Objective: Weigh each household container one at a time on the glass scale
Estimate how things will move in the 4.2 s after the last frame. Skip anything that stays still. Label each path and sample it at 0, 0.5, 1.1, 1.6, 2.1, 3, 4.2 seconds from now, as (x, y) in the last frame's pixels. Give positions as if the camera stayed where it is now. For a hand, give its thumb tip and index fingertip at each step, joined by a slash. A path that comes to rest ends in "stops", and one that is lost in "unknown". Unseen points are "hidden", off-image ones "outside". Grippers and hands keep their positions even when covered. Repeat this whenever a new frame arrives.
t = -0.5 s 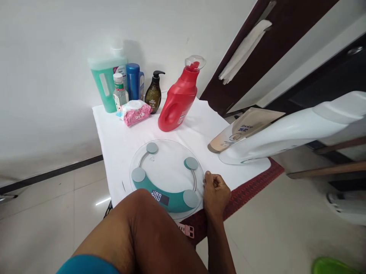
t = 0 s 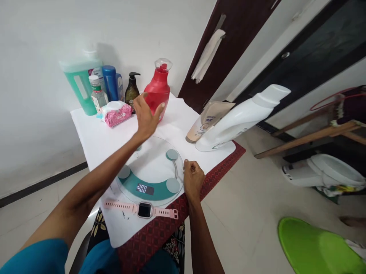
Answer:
red detergent bottle: (157, 93) (155, 93) (151, 95) (157, 132) (159, 130) hidden hidden

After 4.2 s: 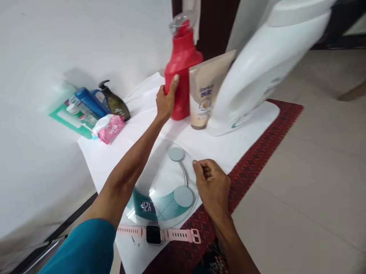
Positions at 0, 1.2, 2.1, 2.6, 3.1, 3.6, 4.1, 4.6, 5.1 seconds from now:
pink wet wipes pack: (109, 129) (104, 136) (149, 182) (149, 182) (152, 180) (159, 140) (179, 123) stops

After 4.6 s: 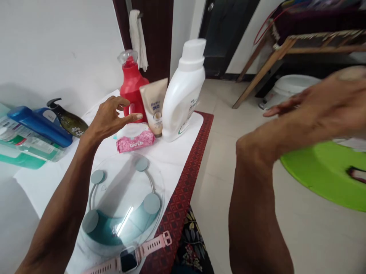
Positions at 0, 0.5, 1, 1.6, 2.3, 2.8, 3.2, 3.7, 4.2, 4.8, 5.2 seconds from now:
beige Rejoice conditioner tube: (154, 105) (156, 110) (154, 108) (155, 113) stops
pink wet wipes pack: (135, 138) (135, 138) (132, 143) (123, 138) (131, 139) stops
dark olive pump bottle: (70, 122) (70, 122) (70, 122) (70, 122) (70, 122) (67, 131) (88, 176) (102, 184) (102, 184) (81, 162) (107, 103)
left hand: (140, 122)/(129, 109) (156, 101)/(145, 104) (154, 100)/(147, 97) (121, 147)/(118, 140) (79, 128)/(65, 133) (85, 130)/(71, 129) (109, 190)/(87, 176) (76, 211)/(73, 186) (52, 225)/(60, 199) (109, 167)/(75, 158) (121, 111)/(104, 105)
right hand: (254, 84)/(229, 107) (248, 113)/(237, 125) (144, 151)/(137, 142) (129, 145)/(128, 132) (163, 163)/(174, 174) (164, 164)/(170, 173) (165, 167)/(168, 172) (152, 153)/(157, 164) (153, 155)/(158, 165) (150, 154)/(156, 163) (150, 155)/(153, 162)

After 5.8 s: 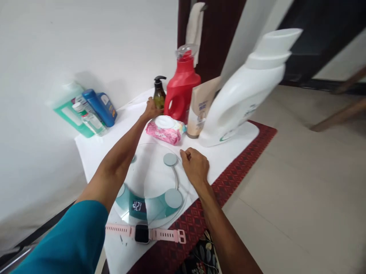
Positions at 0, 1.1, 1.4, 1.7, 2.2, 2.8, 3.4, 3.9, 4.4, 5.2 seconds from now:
small clear bottle with white cap: (91, 120) (91, 120) (98, 131) (146, 161) (148, 158) (148, 158) (142, 155) (141, 98) (147, 104) (147, 104)
left hand: (165, 110)/(153, 98) (100, 122)/(86, 120) (109, 133)/(94, 130) (158, 173)/(142, 155) (122, 169)/(116, 145) (115, 170)/(112, 151) (151, 161)/(140, 145) (148, 105)/(137, 102) (139, 104)/(125, 96) (103, 106)/(93, 108)

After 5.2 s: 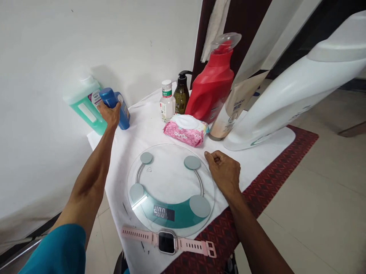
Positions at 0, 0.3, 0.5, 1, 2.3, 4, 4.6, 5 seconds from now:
blue shampoo bottle: (117, 107) (118, 114) (133, 123) (168, 160) (159, 151) (151, 98) stops
large jug of green liquid: (87, 104) (87, 104) (87, 104) (87, 104) (87, 104) (87, 104) (91, 120) (61, 147)
left hand: (119, 102)/(109, 104) (119, 106)/(108, 110) (134, 120)/(122, 119) (181, 174)/(154, 149) (177, 170)/(158, 154) (95, 107)/(86, 110) (76, 118)/(82, 136) (30, 154)/(51, 175)

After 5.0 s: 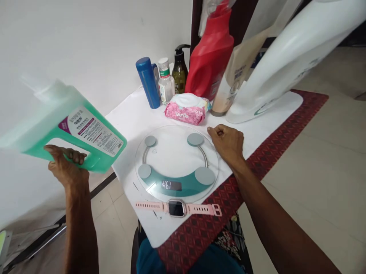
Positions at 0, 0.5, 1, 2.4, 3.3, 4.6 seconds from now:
large jug of green liquid: (71, 129) (148, 128) (173, 125) (99, 95) (132, 62) (140, 65)
left hand: (46, 139)/(67, 160) (102, 141)/(120, 161) (142, 148)/(144, 154) (81, 102)/(90, 127) (127, 68)/(130, 78) (191, 124)/(182, 100)
right hand: (208, 129)/(213, 137) (211, 127)/(215, 135) stops

